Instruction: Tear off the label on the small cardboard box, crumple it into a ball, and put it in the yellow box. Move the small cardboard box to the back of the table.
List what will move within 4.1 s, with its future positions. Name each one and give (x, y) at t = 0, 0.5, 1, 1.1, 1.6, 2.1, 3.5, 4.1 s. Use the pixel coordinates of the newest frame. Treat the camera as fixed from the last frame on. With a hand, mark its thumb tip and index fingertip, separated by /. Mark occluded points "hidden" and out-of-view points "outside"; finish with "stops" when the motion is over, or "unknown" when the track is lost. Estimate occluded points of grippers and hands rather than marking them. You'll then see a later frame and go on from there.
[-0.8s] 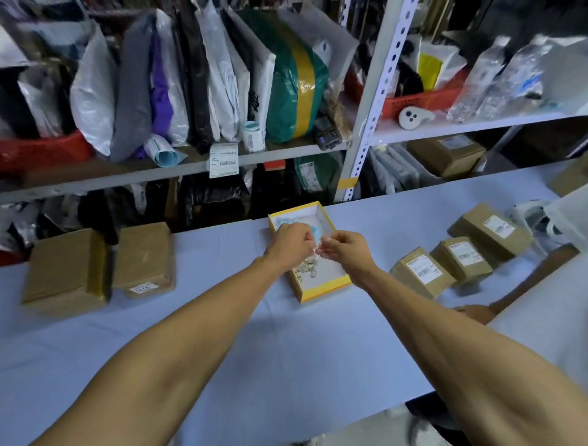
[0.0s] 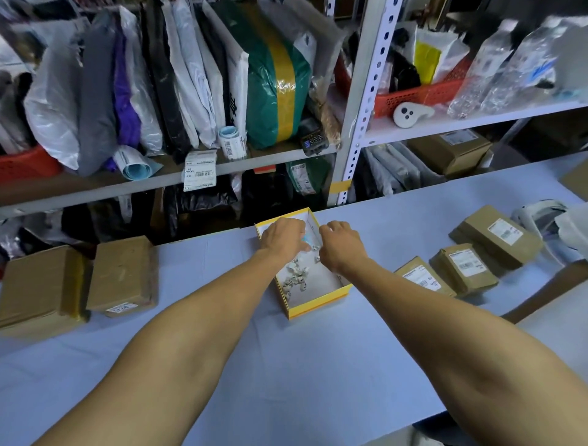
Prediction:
left hand: (309, 247)/(298, 239) (314, 249)/(306, 237) (323, 243)/(302, 241) (320, 235)/(306, 242) (307, 234)/(306, 238) (290, 296)/(270, 240) outside outside
right hand: (326, 245)/(325, 231) (326, 249)/(325, 233) (328, 248)/(326, 233) (328, 247)/(326, 233) (330, 249)/(327, 235) (306, 288)/(307, 268) outside outside

